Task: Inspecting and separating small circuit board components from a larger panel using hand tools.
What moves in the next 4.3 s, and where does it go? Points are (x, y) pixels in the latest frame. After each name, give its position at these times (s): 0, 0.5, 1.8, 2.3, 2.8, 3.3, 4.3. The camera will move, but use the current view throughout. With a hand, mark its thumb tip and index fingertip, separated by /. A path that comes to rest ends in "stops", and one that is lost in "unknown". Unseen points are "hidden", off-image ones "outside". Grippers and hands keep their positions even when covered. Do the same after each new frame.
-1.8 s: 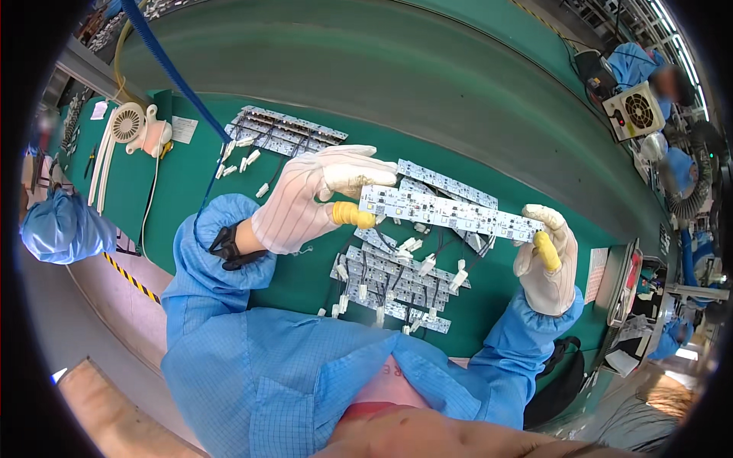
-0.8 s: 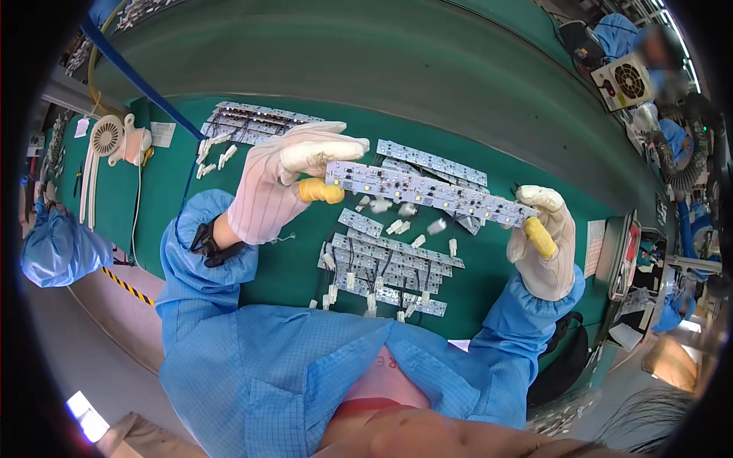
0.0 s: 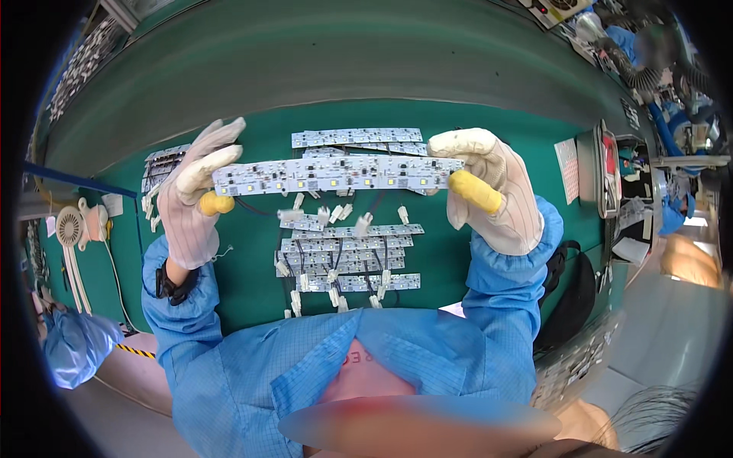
left hand: (239, 195)/(238, 148) (232, 166)/(242, 139) (246, 216)/(253, 158) (245, 222)/(254, 162) (246, 221)/(251, 167) (260, 224)/(254, 169) (236, 178)/(241, 144)
right hand: (470, 179)/(435, 144) (467, 189)/(423, 155) (461, 153)/(437, 135) (455, 158)/(435, 135) (467, 163)/(437, 135) (468, 164)/(447, 126) (471, 176)/(439, 150)

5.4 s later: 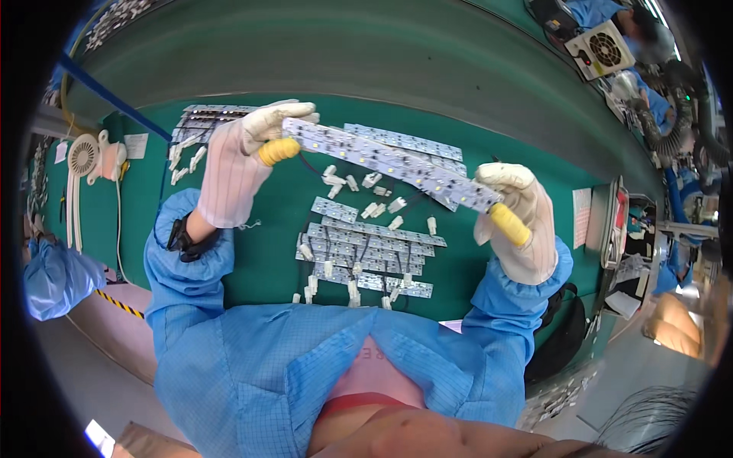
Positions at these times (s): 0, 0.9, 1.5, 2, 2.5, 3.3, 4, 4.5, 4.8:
long white LED circuit board with wires: (392, 163) (391, 160) (396, 164) (400, 160) (406, 163) (243, 93) (212, 68) hidden hidden
stack of wired LED circuit boards: (212, 121) (212, 121) (212, 121) (212, 121) (212, 121) (212, 121) (210, 49) outside outside
left hand: (301, 145)/(302, 108) (296, 143)/(299, 108) (286, 139)/(293, 104) (297, 151)/(307, 132) (283, 124)/(305, 107) (181, 78)/(194, 70) (198, 86)/(187, 67) (298, 96)/(308, 64) (323, 163)/(333, 130)
right hand: (496, 205)/(483, 172) (493, 204)/(482, 166) (520, 198)/(485, 166) (516, 170)/(485, 176) (531, 194)/(484, 194) (489, 206)/(471, 152) (500, 185)/(478, 149) (453, 167)/(462, 138) (454, 164)/(457, 147)

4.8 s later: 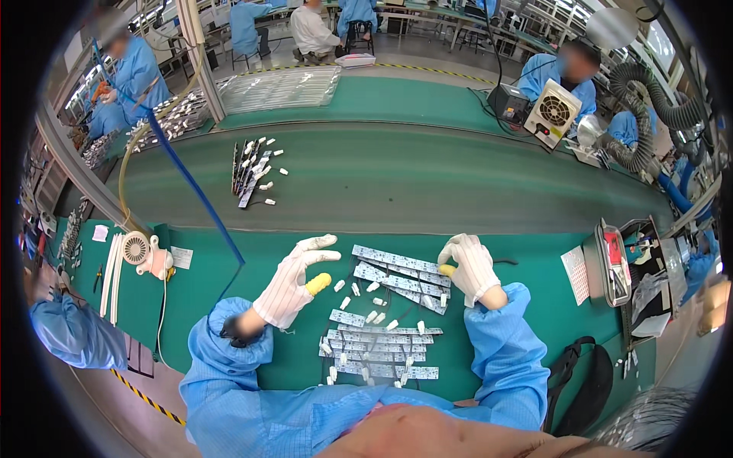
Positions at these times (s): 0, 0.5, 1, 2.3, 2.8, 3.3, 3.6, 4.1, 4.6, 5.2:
long white LED circuit board with wires: (397, 259) (398, 255) (380, 264) (376, 285) (377, 286) (377, 290) (376, 292) (377, 291) (377, 293) (373, 322)
left hand: (331, 281)/(336, 257) (339, 289)/(344, 266) (328, 281)/(323, 234) (320, 303)/(323, 264) (320, 304)/(326, 267) unknown
right hand: (441, 270)/(440, 255) (438, 274)/(437, 259) (445, 272)/(441, 262) (455, 284)/(446, 266) (462, 287)/(449, 267) (467, 290)/(453, 269) (458, 282)/(452, 270) (461, 289)/(451, 269) (463, 287)/(455, 275) (463, 309)/(453, 289)

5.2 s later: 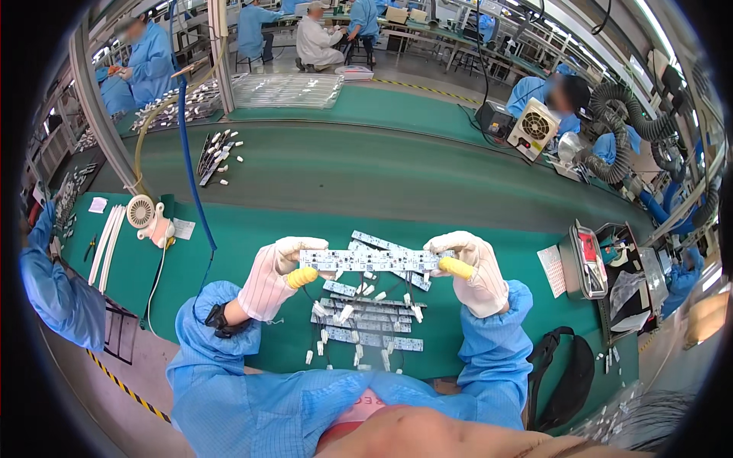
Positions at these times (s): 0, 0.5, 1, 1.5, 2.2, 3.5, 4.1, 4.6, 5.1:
long white LED circuit board with wires: (370, 261) (373, 252) (356, 254) (343, 278) (366, 296) (383, 291) (381, 293) (381, 294) (384, 287)
left hand: (314, 273)/(321, 242) (311, 279)/(306, 230) (314, 269)/(313, 244) (303, 288)/(302, 263) (309, 312)/(314, 288) (329, 308)/(328, 281) (323, 311)/(323, 284) (323, 311)/(325, 285) (332, 308)/(326, 279)
right hand: (446, 260)/(437, 246) (452, 257)/(432, 240) (439, 249)/(411, 234) (398, 276)/(396, 265) (432, 285)/(421, 281) (448, 280)/(444, 272) (446, 282)/(439, 276) (445, 286)/(440, 276) (452, 275)/(447, 265)

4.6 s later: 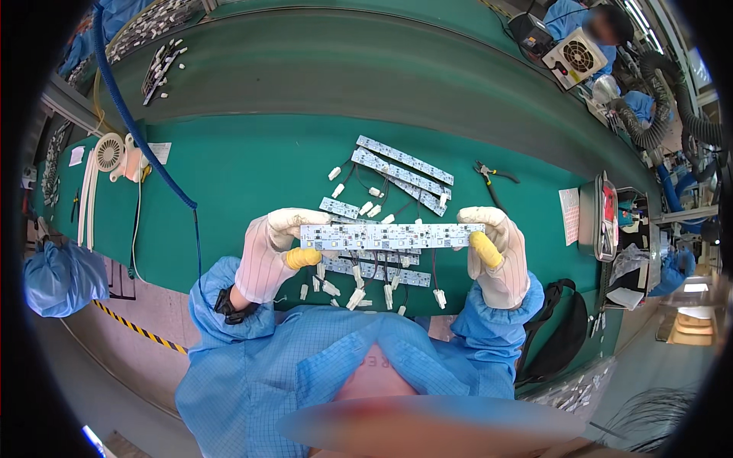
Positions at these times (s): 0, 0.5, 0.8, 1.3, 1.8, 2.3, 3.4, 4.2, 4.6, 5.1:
long white LED circuit board with wires: (393, 236) (390, 226) (387, 231) (378, 230) (374, 230) (373, 225) (364, 219) (357, 224) (359, 209) (357, 220)
left hand: (319, 259)/(321, 218) (331, 252)/(323, 209) (335, 263)/(329, 219) (331, 264)/(325, 212) (323, 265)/(323, 210) (304, 242)/(304, 201) (273, 201)/(277, 176) (312, 251)/(304, 200) (294, 205)/(287, 169) (297, 238)/(296, 190)
right hand: (473, 235)/(464, 215) (482, 221)/(474, 202) (488, 222)/(479, 201) (493, 223)/(480, 200) (494, 231)/(486, 200) (479, 225)/(472, 202) (462, 243)/(439, 212) (467, 211)/(453, 188) (454, 229)/(446, 201) (464, 210)/(450, 190)

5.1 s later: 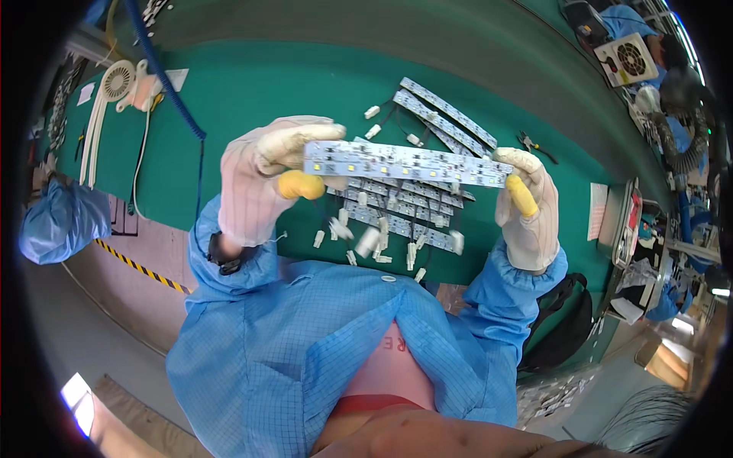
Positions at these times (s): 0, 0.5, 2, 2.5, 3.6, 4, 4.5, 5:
long white LED circuit board with wires: (409, 164) (405, 156) (409, 150) (406, 150) (278, 101) stops
long white LED circuit board with wires: (450, 111) (450, 111) (450, 111) (450, 111) (440, 123) (422, 172) (421, 168) (400, 169)
left hand: (329, 176)/(334, 120) (313, 117)/(319, 85) (314, 134)/(326, 115) (296, 122)/(314, 107) (292, 111)/(289, 69) (356, 204)/(359, 142) (348, 191)/(338, 140) (317, 160)/(313, 119)
right hand: (518, 178)/(501, 154) (500, 214)/(493, 173) (510, 184)/(486, 175) (521, 161)/(481, 174) (518, 150)/(526, 140) (511, 178)/(500, 160) (518, 179)/(509, 162) (515, 194)/(502, 167)

